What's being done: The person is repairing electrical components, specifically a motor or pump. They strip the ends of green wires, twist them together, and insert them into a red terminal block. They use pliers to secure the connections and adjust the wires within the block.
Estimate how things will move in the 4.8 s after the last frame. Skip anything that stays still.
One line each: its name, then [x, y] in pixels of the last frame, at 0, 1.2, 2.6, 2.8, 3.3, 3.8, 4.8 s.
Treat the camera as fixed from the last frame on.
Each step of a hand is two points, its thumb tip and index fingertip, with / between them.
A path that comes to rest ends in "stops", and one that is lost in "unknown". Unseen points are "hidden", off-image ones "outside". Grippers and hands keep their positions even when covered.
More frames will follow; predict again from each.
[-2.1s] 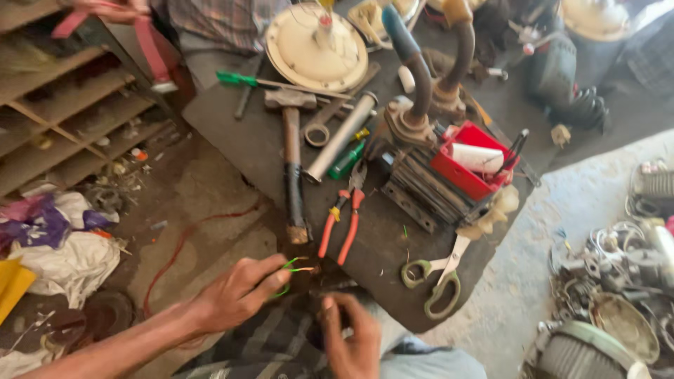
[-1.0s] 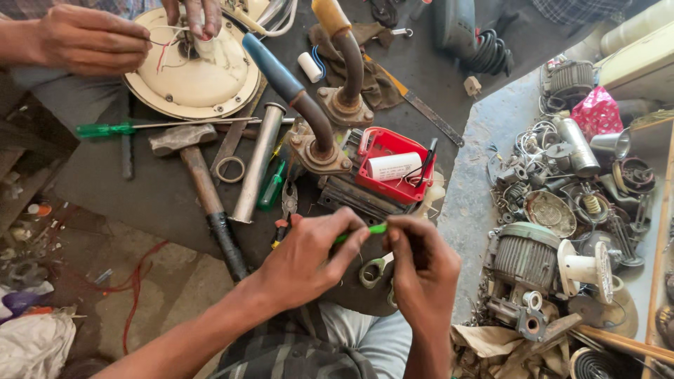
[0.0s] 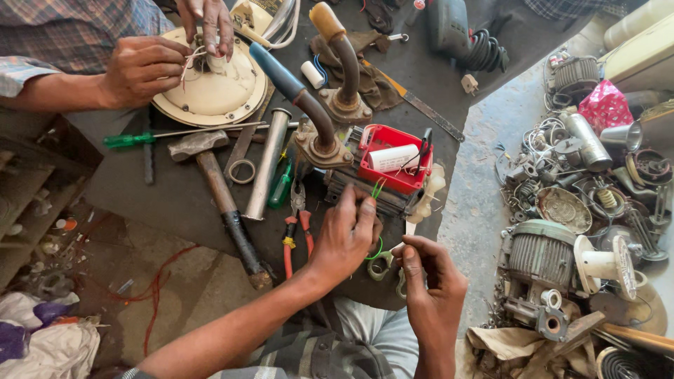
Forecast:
green wire pair: [371, 216] [379, 260] [371, 295] [367, 253] [387, 195] [404, 193] [398, 216]
left hand: [373, 201]/[369, 207] [370, 200]/[371, 201] [379, 205]/[390, 218] [384, 218]/[391, 225] [364, 214]/[376, 219] [365, 212]/[372, 209] [393, 196]/[401, 169]
right hand: [408, 252]/[407, 240] [385, 197]/[376, 171] [396, 194]/[405, 183] [394, 166]/[399, 156] [431, 163]/[439, 155] [414, 253]/[419, 243] [463, 212]/[460, 199]

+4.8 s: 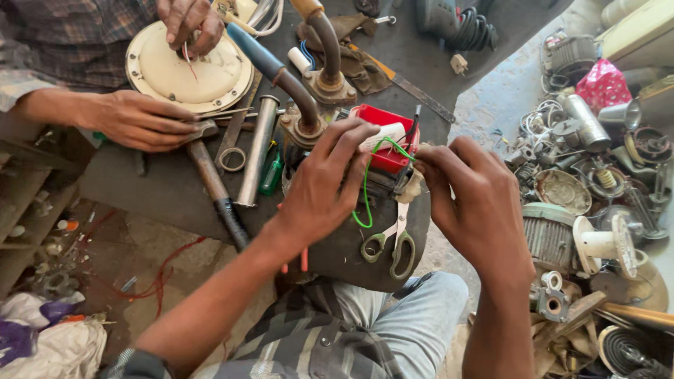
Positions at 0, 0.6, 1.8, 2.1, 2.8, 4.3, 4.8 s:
green wire pair: [368, 174] [392, 144] [407, 218] [448, 241] [416, 279] [404, 291] [406, 288]
left hand: [363, 156]/[369, 132] [386, 154]/[389, 139] [398, 208]/[422, 205] [430, 239]/[438, 229] [417, 276]/[413, 273] [396, 287]/[415, 277] [393, 278]/[409, 272]
right hand: [424, 167]/[420, 155] [449, 152]/[455, 148] [480, 228]/[489, 223] [492, 256]/[499, 250] [416, 304]/[421, 299] [408, 296]/[430, 290] [405, 305]/[410, 286]

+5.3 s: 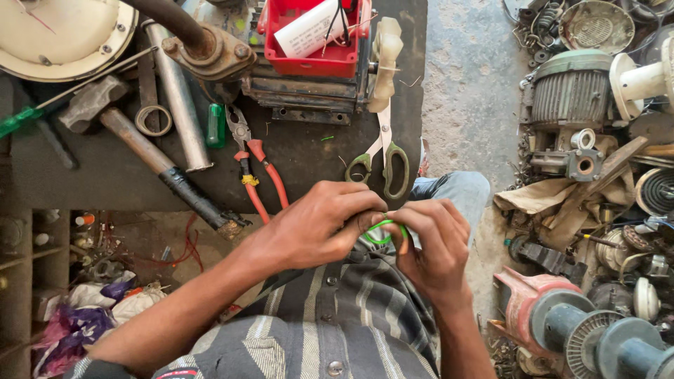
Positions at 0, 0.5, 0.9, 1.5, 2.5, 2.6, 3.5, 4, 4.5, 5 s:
green wire pair: [383, 230] [390, 205] [388, 204] [380, 219] [405, 236] [409, 233] [415, 221] [415, 223] [433, 219] [436, 236]
left hand: [375, 221]/[379, 214] [379, 208]/[382, 196] [376, 208]/[383, 195] [376, 221]/[372, 214] [405, 243]/[413, 233] [407, 239]/[411, 233] [416, 228]/[416, 224] [425, 233]/[425, 228] [441, 228]/[443, 219] [440, 251]/[443, 210]
right hand: [387, 218]/[399, 213] [404, 195]/[408, 194] [422, 199]/[429, 184] [377, 229]/[388, 205] [419, 247]/[428, 229] [426, 245]/[440, 228] [451, 242]/[439, 220] [441, 221]/[442, 216] [448, 217]/[442, 221] [490, 228]/[478, 223]

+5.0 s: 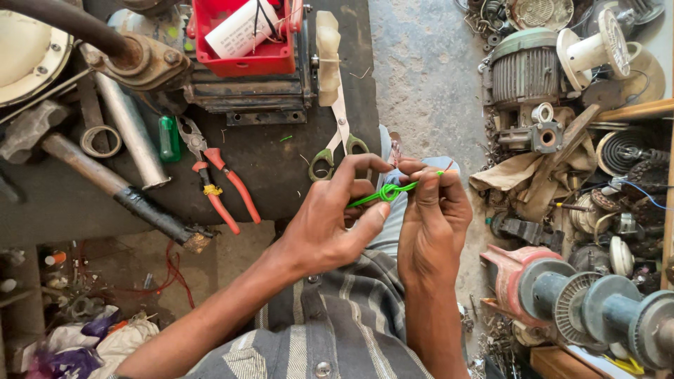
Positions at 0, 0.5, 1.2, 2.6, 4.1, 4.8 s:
green wire pair: [381, 194] [386, 198] [393, 222] [406, 212] [351, 200] [365, 216]
left hand: [384, 206]/[383, 168] [384, 207]/[386, 195] [372, 225]/[371, 217] [396, 231]/[378, 232] [367, 200]/[368, 199] [373, 214]/[375, 239]
right hand: [431, 179]/[420, 177] [437, 192]/[425, 189] [381, 227]/[390, 209] [457, 169]/[435, 185] [391, 181]/[386, 180] [417, 174]/[404, 181]

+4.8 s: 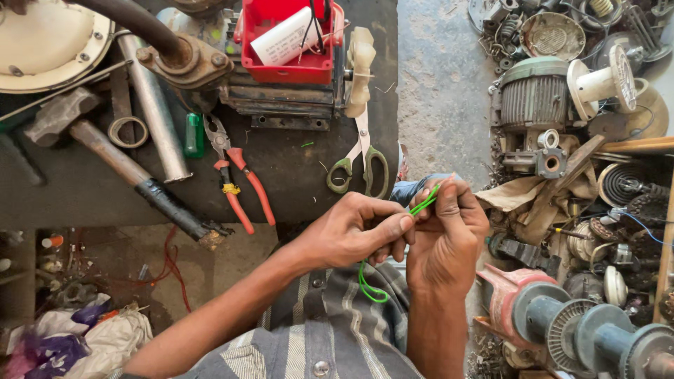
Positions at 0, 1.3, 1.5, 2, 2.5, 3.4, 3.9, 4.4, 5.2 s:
green wire pair: [398, 223] [405, 206] [379, 190] [309, 98] [277, 103] [294, 63] [285, 126] [285, 88] [315, 89]
left hand: [407, 222]/[405, 246] [388, 227]/[392, 231] [358, 218]/[367, 221] [248, 138]/[267, 147] [237, 125]/[251, 119] [254, 107]/[266, 106] [264, 113]/[273, 112] [259, 118]/[260, 117] [211, 141]/[185, 113]
right hand: [453, 187]/[439, 193] [426, 201]/[412, 199] [405, 176]/[395, 170] [238, 139]/[225, 97] [224, 42]/[208, 37] [236, 77]/[217, 71] [259, 100]/[218, 90] [261, 77]/[227, 67] [225, 118]/[198, 92]

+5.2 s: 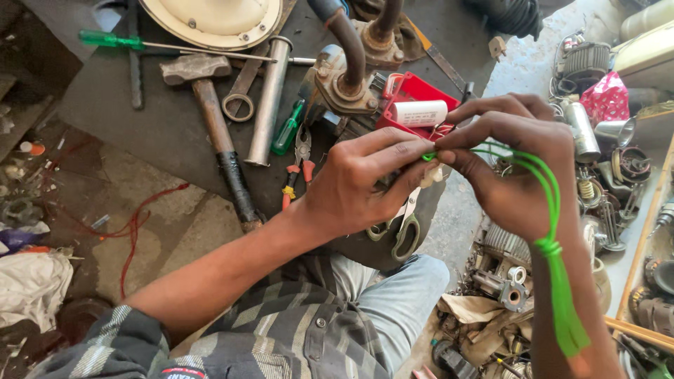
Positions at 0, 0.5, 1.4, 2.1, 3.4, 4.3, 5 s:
green wire pair: [542, 179] [483, 256] [407, 154] [455, 126] [380, 178] [379, 182] [393, 178]
left hand: [427, 168]/[430, 146] [416, 174]/[424, 194] [399, 153]/[396, 143] [375, 155]/[367, 156] [331, 229]/[327, 218] [334, 242]/[329, 231] [357, 235]/[352, 229]
right hand: [441, 159]/[448, 139] [448, 178]/[441, 176] [433, 137]/[418, 123] [412, 133]/[407, 115] [438, 130]/[436, 125] [440, 142]/[441, 133] [459, 129]/[455, 126]

